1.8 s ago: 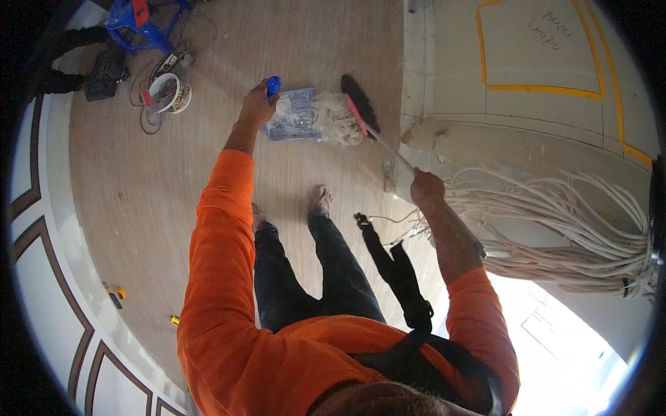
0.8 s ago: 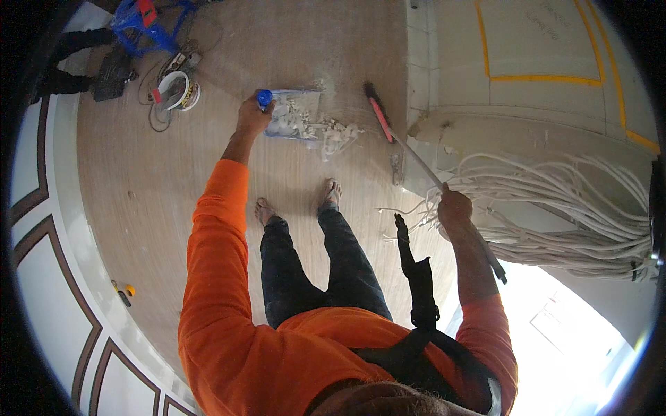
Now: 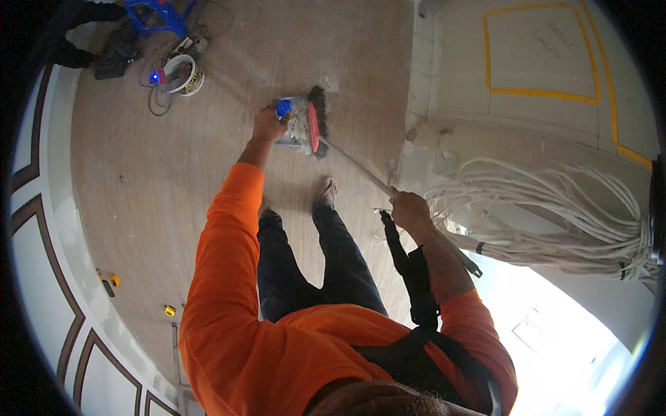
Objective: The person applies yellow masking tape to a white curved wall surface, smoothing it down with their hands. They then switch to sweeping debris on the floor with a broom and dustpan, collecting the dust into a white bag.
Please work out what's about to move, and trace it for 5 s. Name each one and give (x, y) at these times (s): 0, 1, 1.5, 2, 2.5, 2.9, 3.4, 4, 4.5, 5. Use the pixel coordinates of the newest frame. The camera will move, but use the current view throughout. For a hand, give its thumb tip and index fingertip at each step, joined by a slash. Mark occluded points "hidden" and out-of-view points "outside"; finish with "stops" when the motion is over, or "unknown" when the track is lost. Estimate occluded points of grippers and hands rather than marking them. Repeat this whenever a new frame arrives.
red broom with black bristles: (315, 124) (361, 72) (319, 57) (321, 105) (296, 92) (343, 98) (333, 110) (303, 105) (253, 127) (335, 157)
blue dustpan with yellow handle: (293, 125) (296, 131) (266, 142) (250, 142) (250, 145) (246, 141) (260, 120) (255, 123) (247, 131) (224, 135)
left hand: (291, 112)/(281, 104) (239, 148)/(234, 145) (201, 182)/(195, 181) (195, 176)/(191, 175) (189, 186)/(185, 184) (203, 155)/(197, 154) (242, 115)/(234, 116) (229, 122)/(223, 121) (227, 122)/(221, 119) (199, 135)/(194, 131)
right hand: (395, 201)/(395, 192) (465, 171)/(465, 159) (393, 107)/(396, 105) (452, 149)/(442, 133) (403, 120)/(402, 113) (455, 175)/(450, 161) (411, 182)/(410, 172) (426, 200)/(425, 182) (389, 213)/(385, 196) (404, 255)/(406, 243)

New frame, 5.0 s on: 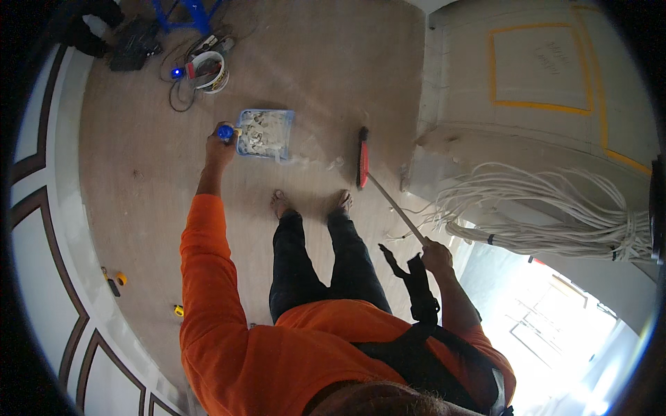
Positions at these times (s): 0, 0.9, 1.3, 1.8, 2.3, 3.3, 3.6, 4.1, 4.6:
red broom with black bristles: (363, 159) (262, 134) (358, 104) (330, 123) (234, 168) (355, 171) (355, 171) (331, 129) (258, 97)
blue dustpan with yellow handle: (260, 133) (259, 150) (258, 150) (250, 157) (246, 165) (272, 260) (279, 295) (281, 297) (273, 275)
left hand: (235, 132)/(230, 127) (228, 147)/(222, 144) (211, 168)/(205, 165) (218, 174)/(213, 173) (214, 188)/(208, 187) (287, 353)/(284, 351) (311, 361)/(307, 359) (345, 341)/(345, 338) (357, 310)/(358, 308)
right hand: (425, 248)/(426, 237) (392, 228)/(387, 211) (446, 205)/(446, 194) (413, 199)/(415, 196) (401, 231)/(390, 209) (478, 175)/(470, 164) (472, 152)/(468, 143) (359, 75)/(354, 68) (211, 82)/(202, 82)

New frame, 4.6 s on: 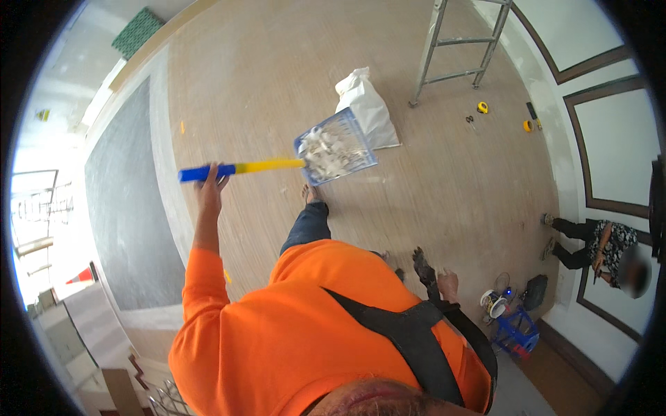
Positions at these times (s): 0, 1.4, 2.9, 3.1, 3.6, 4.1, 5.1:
red broom with black bristles: (399, 275) hidden (371, 294) stops
blue dustpan with yellow handle: (324, 152) (321, 165) (318, 186) (326, 198) (360, 242) (384, 314) (378, 273)
white bag: (367, 109) (346, 209) (339, 204) (353, 204) (364, 222) (371, 250) (374, 262)
left hand: (216, 167)/(215, 164) (229, 179)/(229, 172) (256, 199)/(255, 187) (277, 209)/(280, 197) (329, 249)/(339, 231) (380, 315)/(415, 305) (343, 330)/(351, 335)
right hand: (438, 275)/(444, 269) (364, 176)/(381, 177) (359, 158)/(368, 159) (336, 175)/(348, 176) (338, 201)/(334, 201) (353, 236)/(350, 230) (340, 246)/(340, 242)

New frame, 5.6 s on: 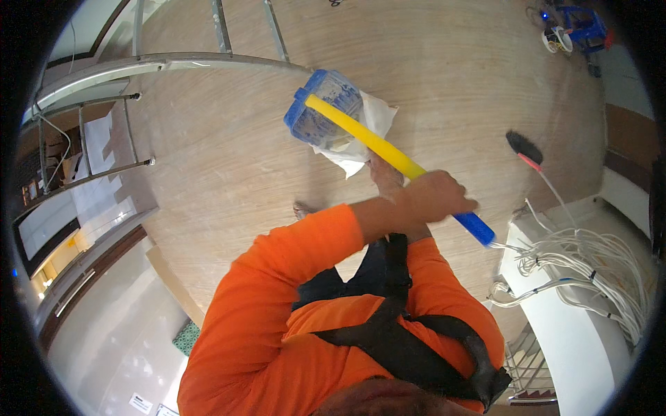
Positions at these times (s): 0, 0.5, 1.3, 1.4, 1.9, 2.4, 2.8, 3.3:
blue dustpan with yellow handle: (323, 110) (334, 119) (342, 136) (338, 137) (334, 123) (312, 129) (268, 109) (278, 136)
white bag: (361, 133) (375, 126) (379, 134) (377, 134) (373, 132) (377, 124) (357, 133) (364, 132)
left hand: (452, 217)/(473, 212) (394, 181)/(405, 170) (396, 206)/(407, 197) (394, 203)/(406, 194) (387, 194)/(404, 187) (375, 152)/(388, 136) (241, 78)/(226, 70) (219, 142)/(214, 143)
right hand: (375, 166)/(377, 162) (377, 159)/(380, 155) (384, 162)/(389, 166) (384, 161)/(389, 166) (382, 158)/(387, 160) (381, 146)/(383, 147) (379, 142)/(379, 146) (393, 153)/(394, 160)

